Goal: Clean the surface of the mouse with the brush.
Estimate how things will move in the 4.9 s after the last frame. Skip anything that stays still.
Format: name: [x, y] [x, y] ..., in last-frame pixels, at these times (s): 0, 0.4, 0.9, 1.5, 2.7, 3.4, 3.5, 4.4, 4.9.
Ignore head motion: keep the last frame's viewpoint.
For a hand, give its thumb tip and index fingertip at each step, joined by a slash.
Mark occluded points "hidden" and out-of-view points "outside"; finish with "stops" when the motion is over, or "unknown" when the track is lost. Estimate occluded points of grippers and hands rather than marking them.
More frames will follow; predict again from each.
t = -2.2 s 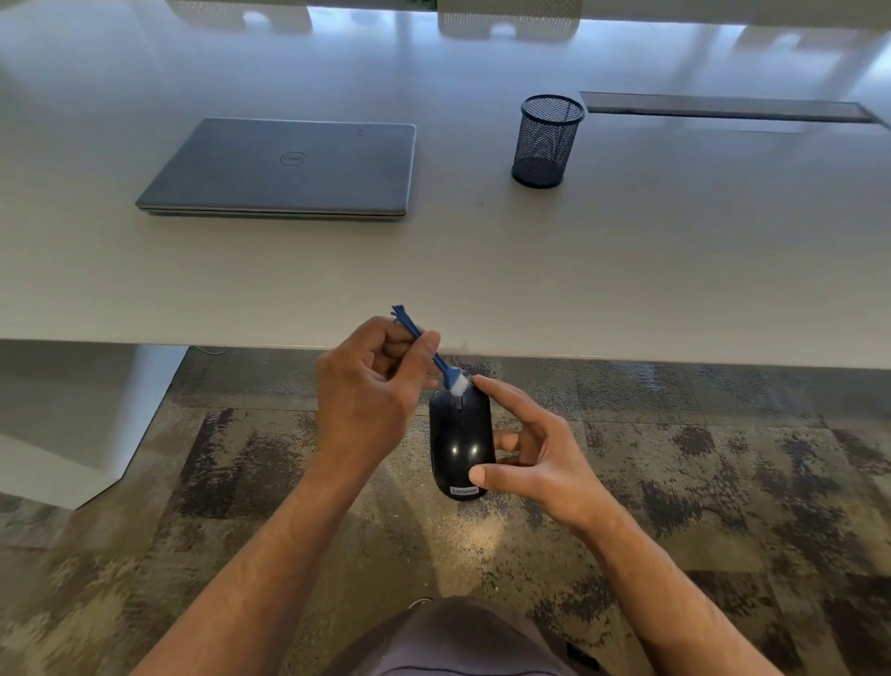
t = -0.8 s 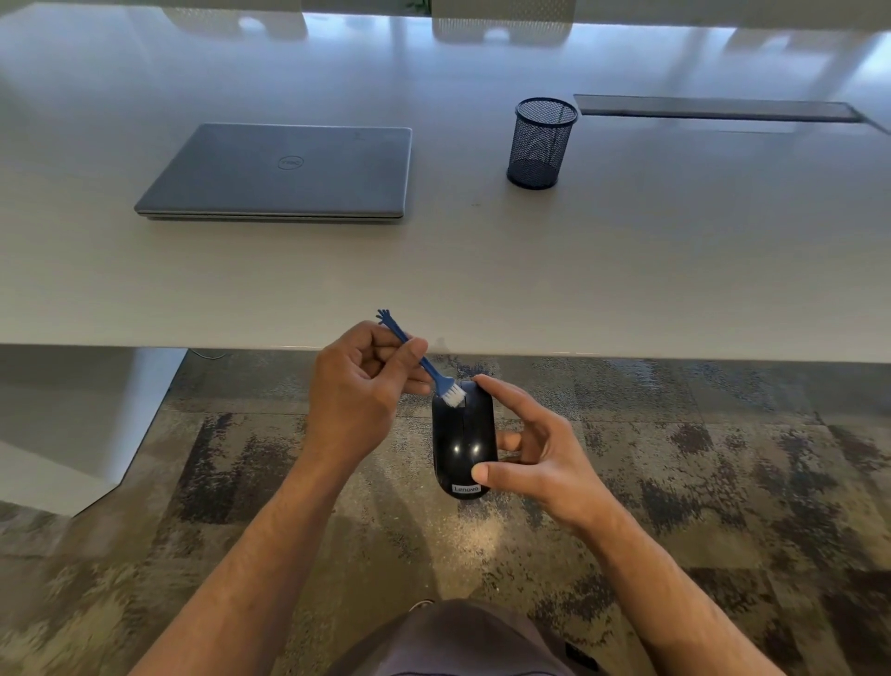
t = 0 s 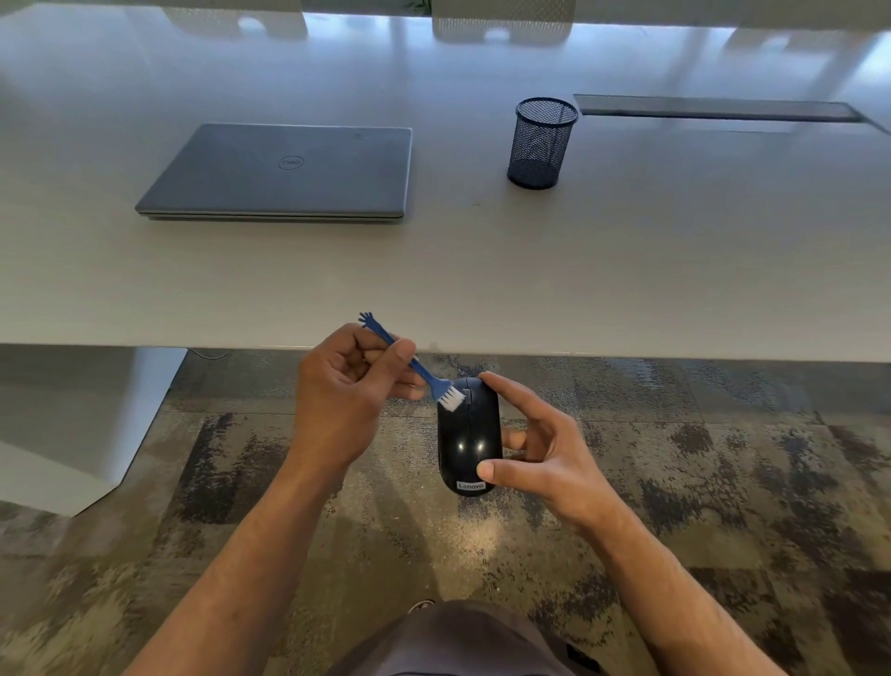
small blue brush with white bristles: [412, 361] [406, 348] [419, 343] [437, 344] [450, 360] [432, 359] [426, 355] [436, 350] [441, 356]
left hand: [405, 343]/[400, 346] [401, 329]/[398, 335] [419, 323]/[413, 330] [438, 326]/[433, 332] [451, 344]/[444, 348] [433, 343]/[427, 348] [430, 339]/[423, 344] [439, 342]/[433, 334] [444, 349]/[440, 338]

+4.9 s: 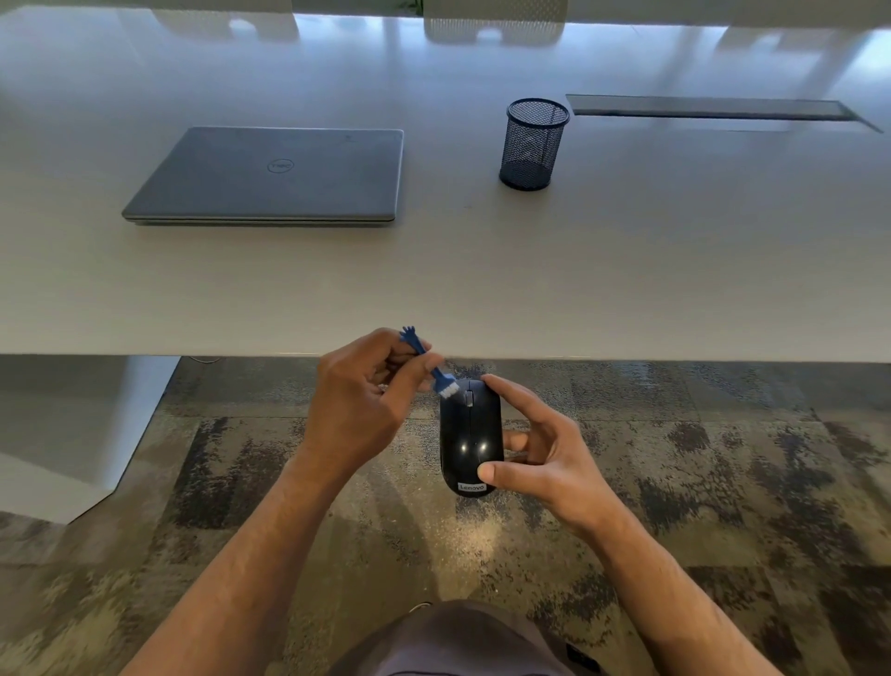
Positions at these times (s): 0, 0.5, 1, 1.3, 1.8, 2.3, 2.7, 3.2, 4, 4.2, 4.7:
black computer mouse: [471, 436] [473, 440] [472, 443] [469, 445] [469, 449] [474, 450] [474, 454] [470, 458] [477, 447] stops
small blue brush with white bristles: [430, 364] [428, 363] [434, 364] [440, 373] [432, 368] [419, 366] [415, 376] [427, 371] [436, 355] [432, 360] [460, 383]
left hand: [433, 357]/[429, 345] [432, 356]/[427, 344] [437, 356]/[429, 347] [441, 362]/[433, 355] [432, 357]/[428, 353] [419, 355]/[416, 352] [414, 362]/[410, 363] [423, 352]/[420, 354] [438, 342]/[433, 344] [428, 345]/[425, 349] [462, 374]/[456, 368]
right hand: [482, 473]/[487, 381] [487, 475]/[489, 383] [482, 480]/[487, 386] [480, 480]/[484, 388] [480, 487]/[482, 392] [485, 489]/[488, 392] [486, 493]/[487, 394] [484, 497]/[484, 399] [489, 486]/[491, 392] stops

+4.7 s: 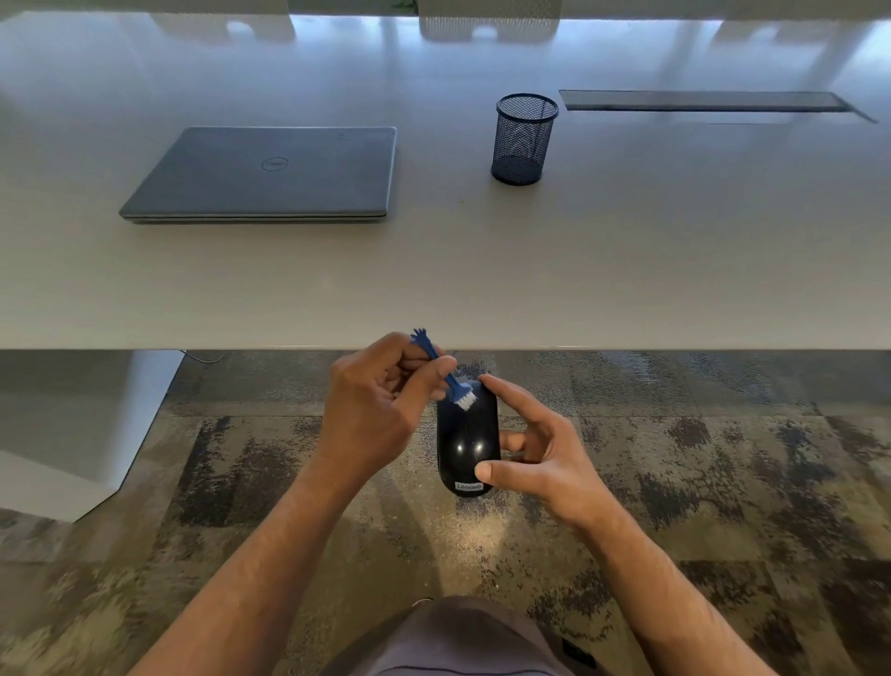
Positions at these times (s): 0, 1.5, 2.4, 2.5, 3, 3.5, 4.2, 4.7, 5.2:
small blue brush with white bristles: [444, 371] [436, 359] [439, 367] [445, 363] [448, 360] [452, 363] [439, 351] [437, 349] [431, 345]
left hand: [446, 361]/[441, 356] [439, 352]/[436, 338] [441, 359]/[433, 347] [452, 359]/[441, 346] [452, 354]/[445, 339] [455, 356]/[456, 344] [441, 343]/[447, 329] [437, 342]/[442, 326] [435, 337]/[439, 320]

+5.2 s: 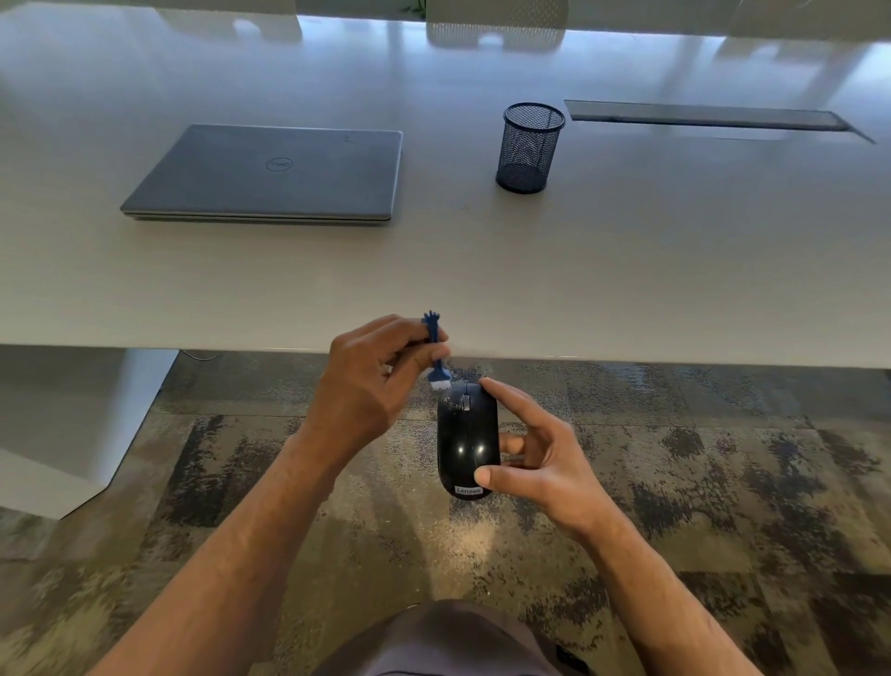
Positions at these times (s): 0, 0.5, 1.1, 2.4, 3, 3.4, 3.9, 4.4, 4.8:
small blue brush with white bristles: [436, 353] [431, 356] [431, 359] [444, 367] [455, 370] [444, 369] [446, 374] [448, 363] [456, 372]
left hand: [440, 345]/[445, 328] [439, 347]/[442, 331] [442, 359]/[440, 341] [445, 357]/[449, 340] [456, 364]/[459, 350] [444, 364]/[445, 347] [450, 372]/[452, 355] [448, 355]/[452, 344] [459, 366]/[464, 352]

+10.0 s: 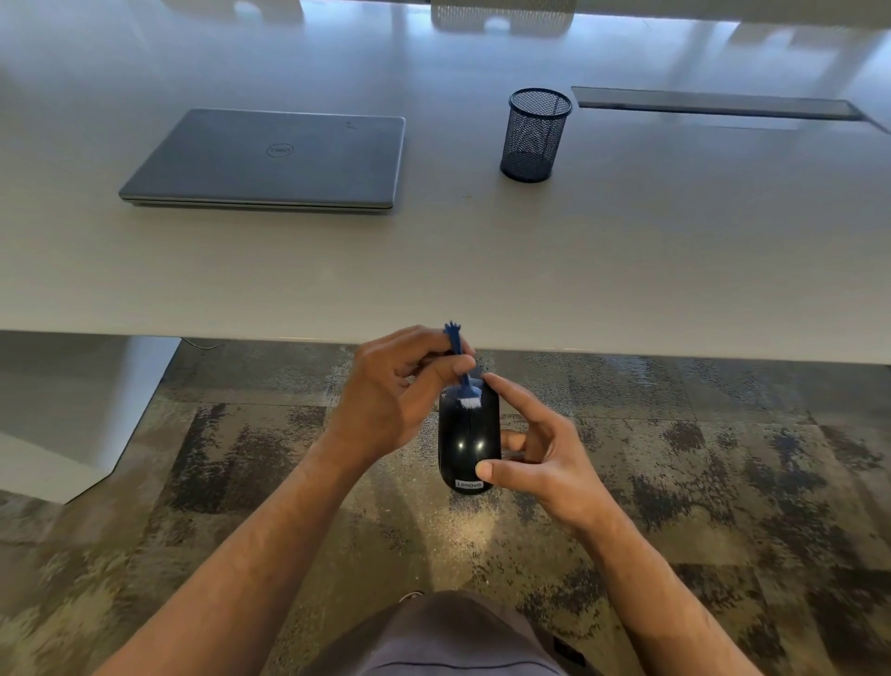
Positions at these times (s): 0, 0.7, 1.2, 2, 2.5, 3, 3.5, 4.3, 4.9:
black computer mouse: [469, 436] [473, 440] [467, 446] [464, 451] [465, 452] [458, 452] [454, 466] [456, 452] [459, 442]
small blue brush with white bristles: [461, 367] [414, 359] [421, 353] [444, 360] [430, 349] [458, 384] [493, 415] [455, 402] [449, 409]
left hand: [465, 356]/[473, 342] [409, 344]/[410, 342] [419, 335]/[419, 335] [450, 344]/[445, 342] [436, 338]/[433, 336] [461, 370]/[466, 368] [503, 402]/[498, 398] [457, 384]/[459, 380] [450, 395]/[446, 388]
right hand: [479, 467]/[485, 378] [483, 476]/[489, 386] [479, 485]/[483, 391] [477, 490]/[481, 396] [475, 489]/[482, 396] [470, 485]/[475, 396] [461, 493]/[466, 414] [466, 484]/[472, 401] [468, 475]/[478, 395]

